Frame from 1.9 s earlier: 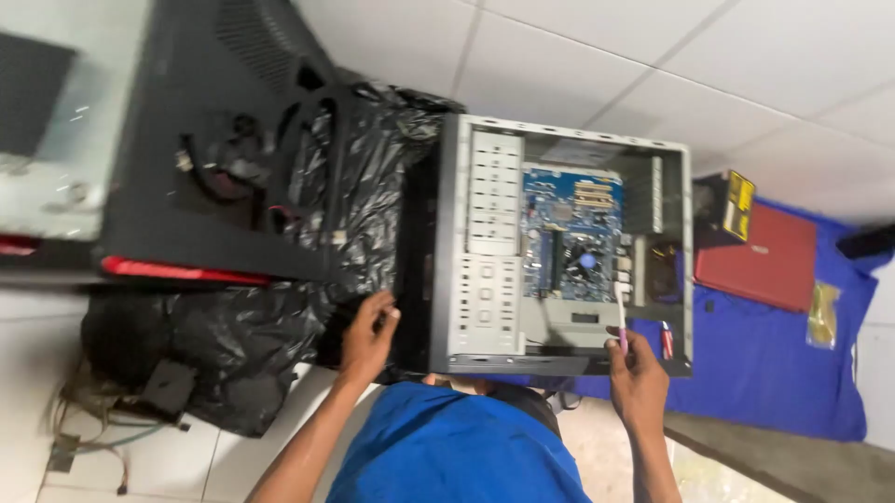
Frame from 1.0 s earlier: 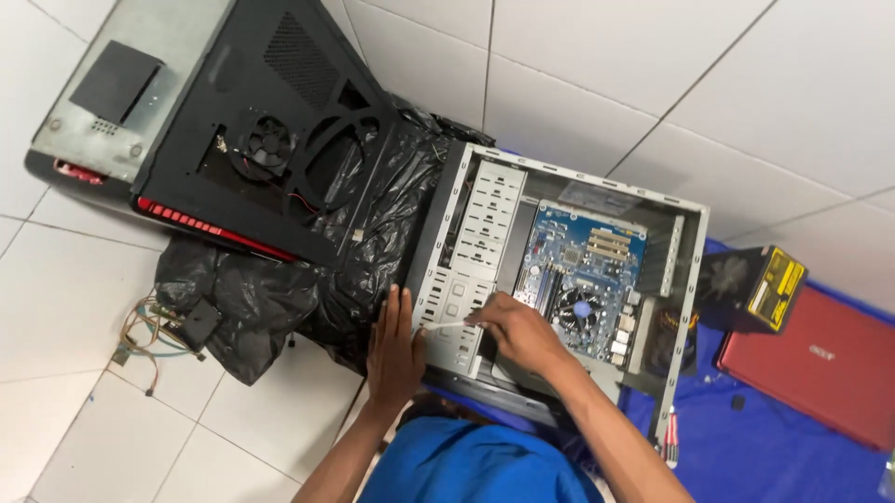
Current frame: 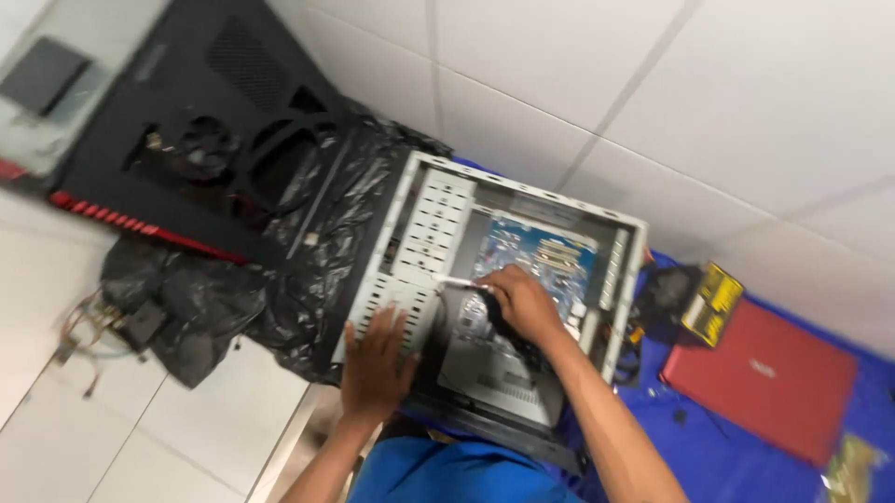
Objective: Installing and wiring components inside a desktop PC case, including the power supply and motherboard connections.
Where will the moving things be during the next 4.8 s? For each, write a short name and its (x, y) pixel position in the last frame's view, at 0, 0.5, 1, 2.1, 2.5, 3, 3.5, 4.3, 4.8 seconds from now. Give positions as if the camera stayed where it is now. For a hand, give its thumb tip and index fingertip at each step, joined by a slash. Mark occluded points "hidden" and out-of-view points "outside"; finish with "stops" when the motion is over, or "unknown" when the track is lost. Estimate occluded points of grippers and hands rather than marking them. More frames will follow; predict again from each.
white and pink toothbrush: (473, 285) (597, 331) (602, 332) (453, 321) (456, 351) (473, 331) (429, 319) (647, 478) (636, 481)
left hand: (416, 354)/(405, 312) (389, 250)/(365, 216) (417, 228)/(397, 197) (374, 274)/(369, 247) (334, 290)/(349, 281) (328, 296)/(343, 283) (335, 296)/(347, 286) (346, 293)/(343, 287) (349, 294)/(345, 279)
right hand: (492, 289)/(476, 284) (597, 349)/(608, 347) (613, 359)/(619, 361) (475, 347)/(461, 329) (464, 370)/(453, 351) (446, 362)/(452, 351) (422, 355)/(429, 347) (636, 500)/(642, 493) (598, 444)/(619, 436)

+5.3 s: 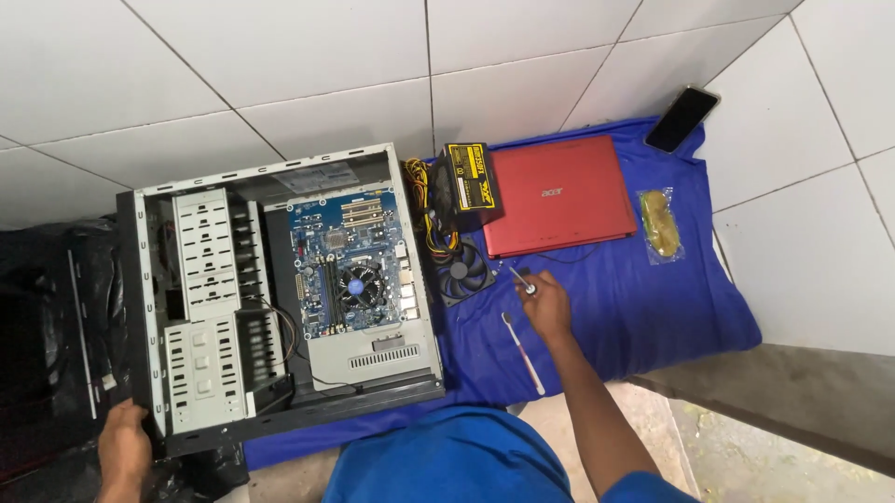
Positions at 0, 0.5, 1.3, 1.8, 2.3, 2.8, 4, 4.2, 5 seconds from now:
screwdriver with stars-and-stripes handle: (527, 285) (499, 270) (517, 276) (480, 311) (232, 394) (145, 420) (205, 427) (177, 430) (118, 502)
left hand: (132, 409)/(145, 402) (137, 407)/(145, 400) (144, 413)/(159, 403) (149, 406)/(156, 392) (129, 422)/(138, 404) (100, 426)/(118, 401) (61, 407)/(63, 397) (112, 438)/(120, 421) (126, 445)/(129, 437)
right hand: (520, 287)/(515, 280) (505, 277)/(504, 274) (507, 281)/(509, 278) (453, 313)/(459, 303) (218, 418)/(224, 400) (141, 436)/(152, 418) (205, 425)/(216, 414) (178, 436)/(187, 428) outside/(150, 474)

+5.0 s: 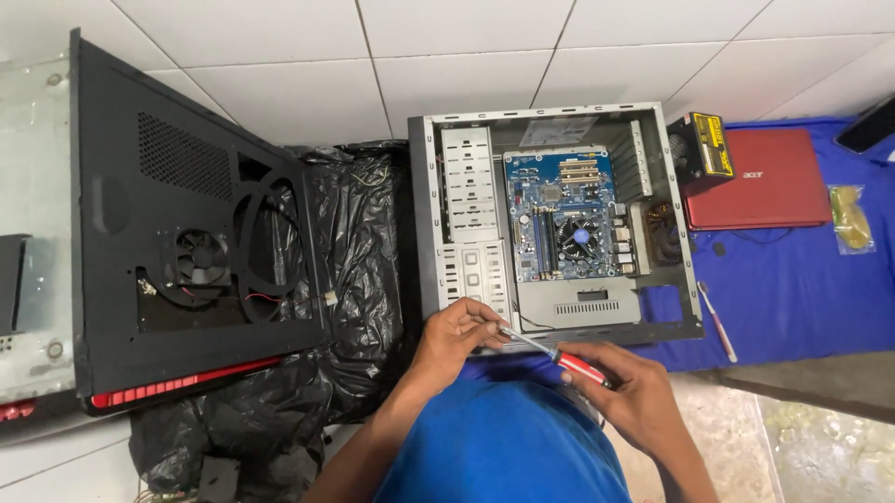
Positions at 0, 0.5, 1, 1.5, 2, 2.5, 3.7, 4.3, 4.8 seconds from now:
screwdriver with stars-and-stripes handle: (566, 361) (574, 360) (568, 361) (565, 338) (550, 322) (580, 336) (581, 318) (579, 324) (575, 330)
left hand: (498, 327)/(497, 322) (503, 330)/(502, 327) (499, 329)/(499, 328) (497, 330)/(497, 325) (488, 319)/(494, 317) (499, 331)/(504, 330) (508, 298)/(503, 288) (511, 303)/(506, 293) (509, 307)/(502, 292)
right hand: (563, 378)/(560, 347) (572, 376)/(565, 346) (560, 378)/(559, 347) (571, 347)/(583, 337) (550, 329)/(561, 321) (580, 344)/(594, 337) (597, 328)/(605, 325) (591, 336)/(602, 328) (576, 352)/(594, 330)

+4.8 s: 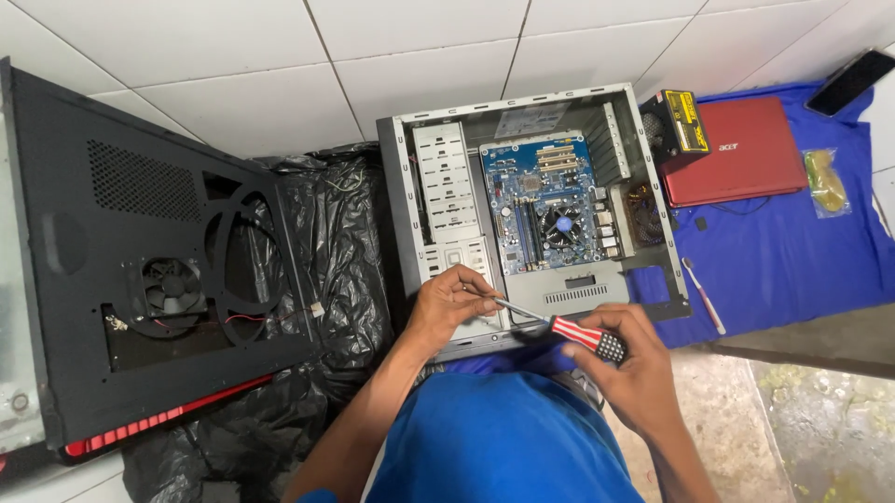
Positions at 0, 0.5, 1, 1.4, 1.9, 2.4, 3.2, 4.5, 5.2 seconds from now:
screwdriver with stars-and-stripes handle: (564, 327) (554, 327) (533, 323) (523, 321) (502, 325) (492, 314) stops
left hand: (496, 308)/(488, 293) (501, 320)/(502, 290) (470, 314)/(472, 320) (476, 318)/(475, 321) (475, 315)/(477, 315) (492, 329)/(491, 307) (502, 341)/(503, 318) (501, 348)/(500, 325) (501, 340)/(505, 325)
right hand: (566, 349)/(582, 325) (567, 339)/(572, 337) (539, 336)/(551, 320) (529, 333)/(538, 317) (508, 339)/(507, 318) (499, 326)/(503, 308) (501, 325)/(513, 309) (490, 333)/(506, 308) (509, 328)/(517, 310)

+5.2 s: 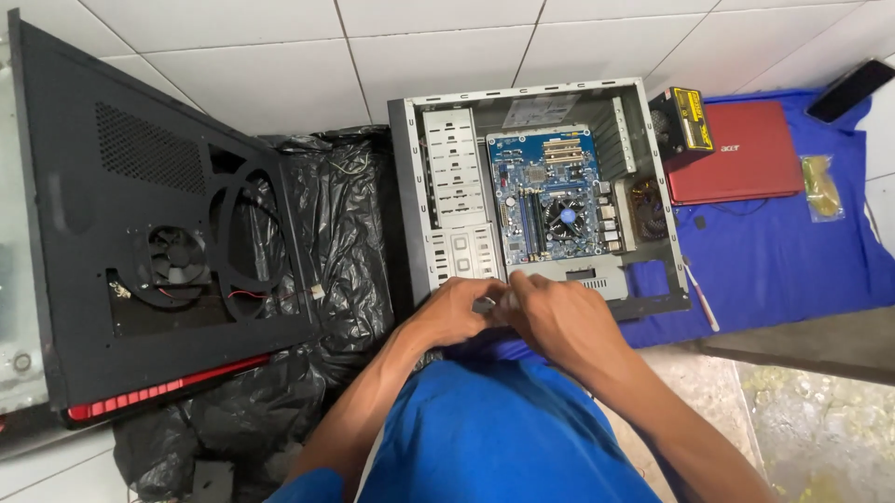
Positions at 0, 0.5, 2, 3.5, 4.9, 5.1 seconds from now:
left hand: (507, 325)/(511, 310) (500, 328)/(507, 308) (501, 325)/(505, 308) (510, 325)/(509, 308) (474, 306)/(477, 304) (476, 311)/(475, 316)

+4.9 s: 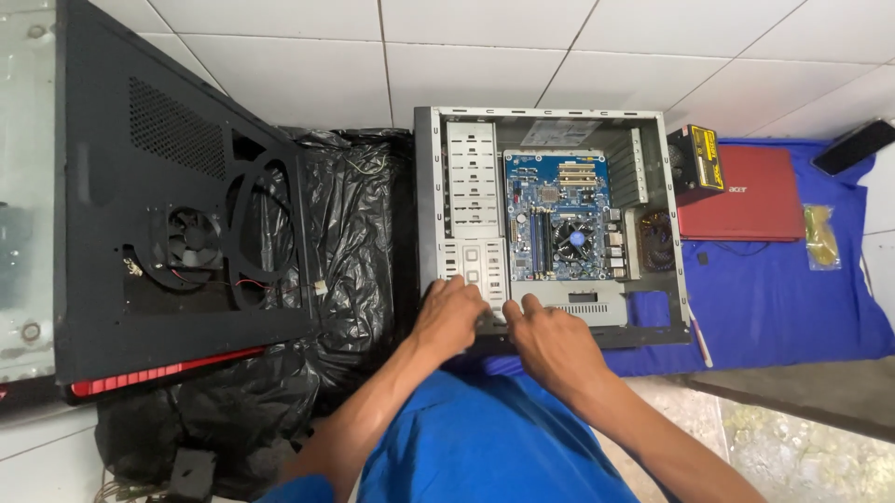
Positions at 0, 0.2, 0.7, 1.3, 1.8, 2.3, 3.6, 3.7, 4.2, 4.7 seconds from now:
screwdriver with stars-and-stripes handle: hidden hidden hidden (730, 299) (676, 331) (676, 331) (676, 331) (676, 331) hidden hidden
black power supply with yellow label and cables: (695, 162) (695, 162) (695, 162) (695, 162) (695, 162) (744, 131) outside (795, 264) (713, 267) (772, 198)
left hand: (480, 317)/(483, 315) (481, 322)/(479, 327) (496, 339)/(493, 321) (489, 331)/(488, 335) (607, 330)/(591, 304) (680, 308)/(660, 288) (753, 317)/(785, 254) (767, 337)/(784, 281) (729, 239)/(729, 239) outside
right hand: (528, 329)/(521, 319) (529, 329)/(528, 325) (502, 325)/(501, 326) (745, 312)/(745, 298) (710, 267)/(721, 251) (776, 137)/(808, 117) outside (883, 250)/(812, 247) (787, 290)/(726, 257) (807, 292)/(845, 184)

